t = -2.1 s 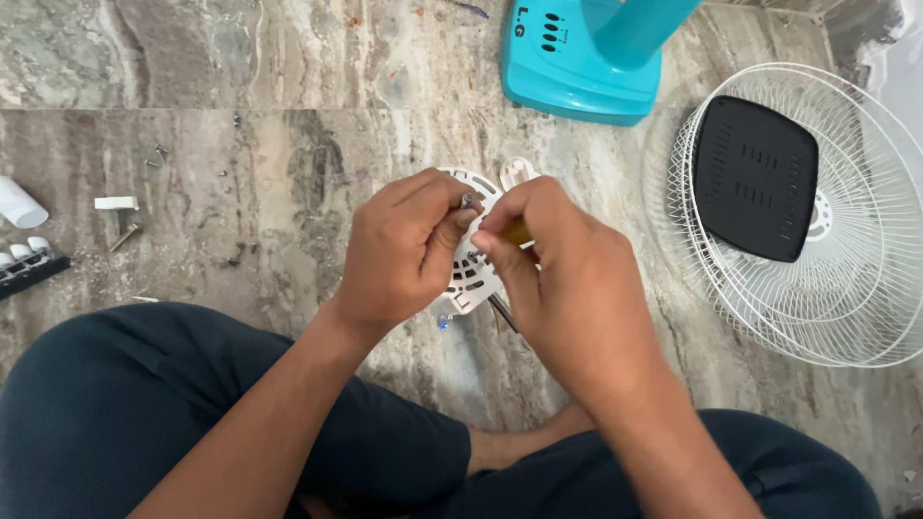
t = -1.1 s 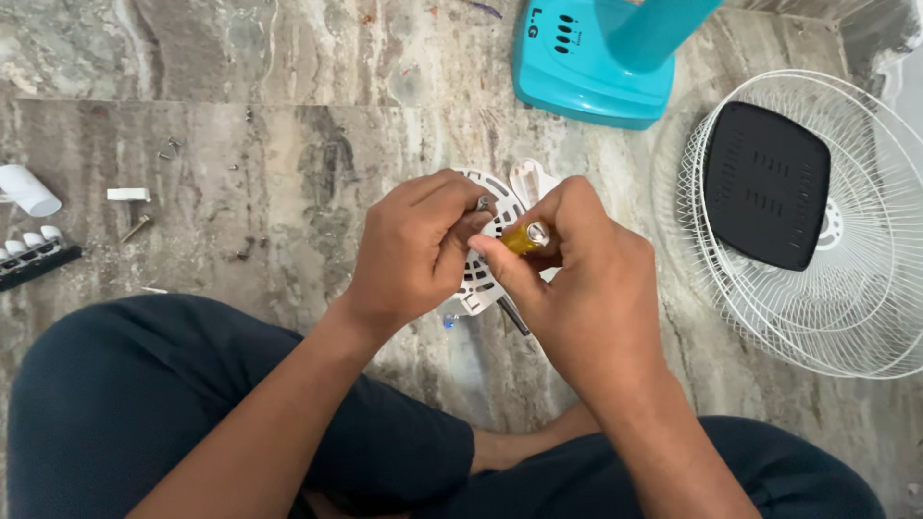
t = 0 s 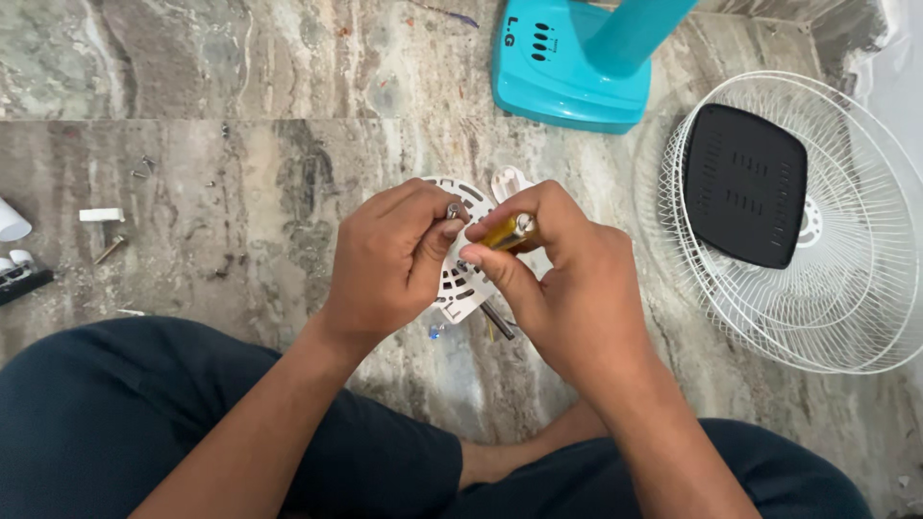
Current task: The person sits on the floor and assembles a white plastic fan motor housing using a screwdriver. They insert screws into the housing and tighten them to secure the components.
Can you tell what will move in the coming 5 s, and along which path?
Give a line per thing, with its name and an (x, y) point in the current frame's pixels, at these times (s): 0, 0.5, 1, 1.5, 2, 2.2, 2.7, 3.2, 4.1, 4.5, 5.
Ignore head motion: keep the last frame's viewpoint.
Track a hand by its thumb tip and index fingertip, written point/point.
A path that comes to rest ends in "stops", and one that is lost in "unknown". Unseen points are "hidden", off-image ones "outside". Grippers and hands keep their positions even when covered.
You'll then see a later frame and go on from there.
yellow-handled screwdriver: (503, 235) (505, 238) (504, 244) (506, 240) (505, 234) (491, 240) (504, 242) (513, 235) (320, 235) (277, 256) (267, 249)
white fan motor housing: (454, 252) (460, 254) (457, 250) (456, 250) (457, 251) (457, 252) (464, 251) (464, 249) (487, 256) stops
left hand: (460, 221)/(455, 214) (458, 223)/(457, 215) (458, 218)/(454, 213) (457, 219)/(452, 211) (457, 223)/(456, 215) (452, 228)/(460, 214) (464, 221)/(456, 219) (467, 226)/(462, 218) (190, 227)/(189, 223) (201, 195)/(196, 199) (222, 214)/(210, 211)
right hand: (462, 252)/(493, 224) (477, 258)/(479, 203) (504, 254)/(512, 223) (487, 252)/(511, 222) (464, 249)/(514, 216) (449, 255)/(496, 222) (501, 252)/(497, 226) (479, 245)/(517, 220) (261, 240)/(265, 236) (253, 268)/(250, 246) (241, 263)/(257, 253)

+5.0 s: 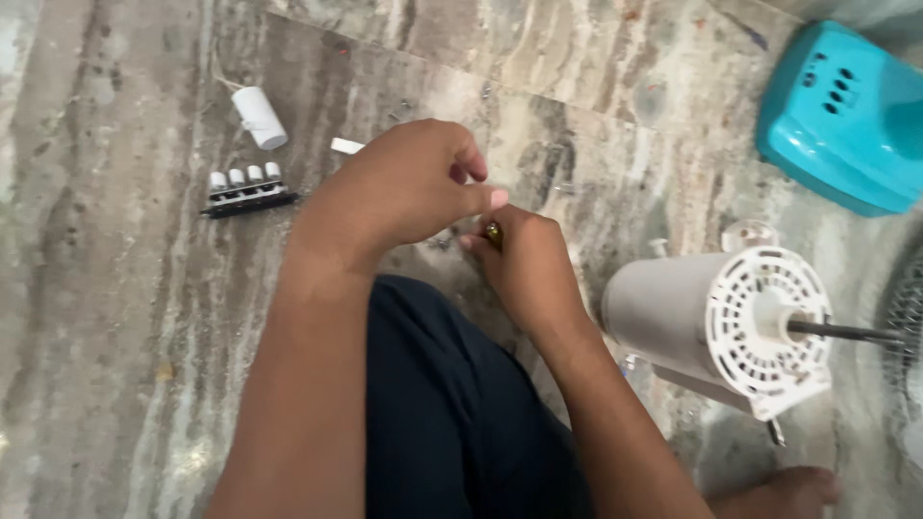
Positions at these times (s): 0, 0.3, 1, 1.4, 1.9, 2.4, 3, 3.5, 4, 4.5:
yellow-handled screwdriver: (493, 232) (638, 326) (904, 324) (853, 318) (870, 343) (842, 380) (835, 352) (819, 364) (792, 361) (764, 362)
white fan motor housing: (721, 323) (721, 323) (703, 300) (696, 301) (697, 307) (699, 303) (702, 306) (702, 309) (693, 306) (691, 303)
small metal screw: hidden hidden hidden (831, 319) (824, 337) hidden hidden hidden hidden hidden
left hand: (501, 195)/(472, 182) (569, 217)/(525, 217) (827, 340)/(815, 306) (814, 333)/(803, 298) (807, 339)/(834, 290) (823, 339)/(834, 249) (821, 350)/(814, 291) (832, 359)/(839, 305) (806, 346)/(831, 271) (787, 337)/(828, 265)
right hand: (464, 238)/(480, 232) (597, 314)/(599, 293) (854, 301)/(858, 282) (801, 312)/(790, 299) (802, 333)/(788, 318) (775, 367)/(766, 362) (780, 357)/(779, 345) (778, 378)/(830, 312) (769, 370)/(846, 264) (769, 369)/(820, 269)

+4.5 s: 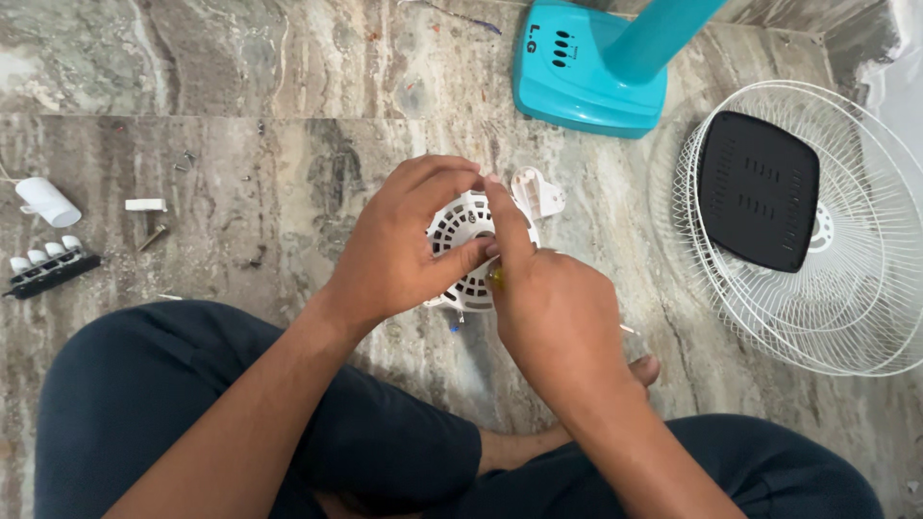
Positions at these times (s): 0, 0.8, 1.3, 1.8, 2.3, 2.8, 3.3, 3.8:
yellow-handled screwdriver: (498, 275) (537, 289) (555, 271) (618, 242) (579, 227) (548, 232) (548, 231) (536, 222)
white fan motor housing: (472, 251) (477, 249) (477, 250) (481, 238) stops
left hand: (480, 247)/(476, 181) (499, 246)/(484, 189) (499, 249)/(484, 189) (491, 225)/(468, 152) (480, 211)/(471, 191) (485, 225)/(479, 206) stops
right hand: (508, 281)/(503, 188) (514, 300)/(502, 282) (515, 270)/(514, 256) (612, 196)/(624, 195) (545, 235)/(577, 200) (527, 246)/(552, 201) (524, 242)/(551, 200) (544, 231)/(533, 171)

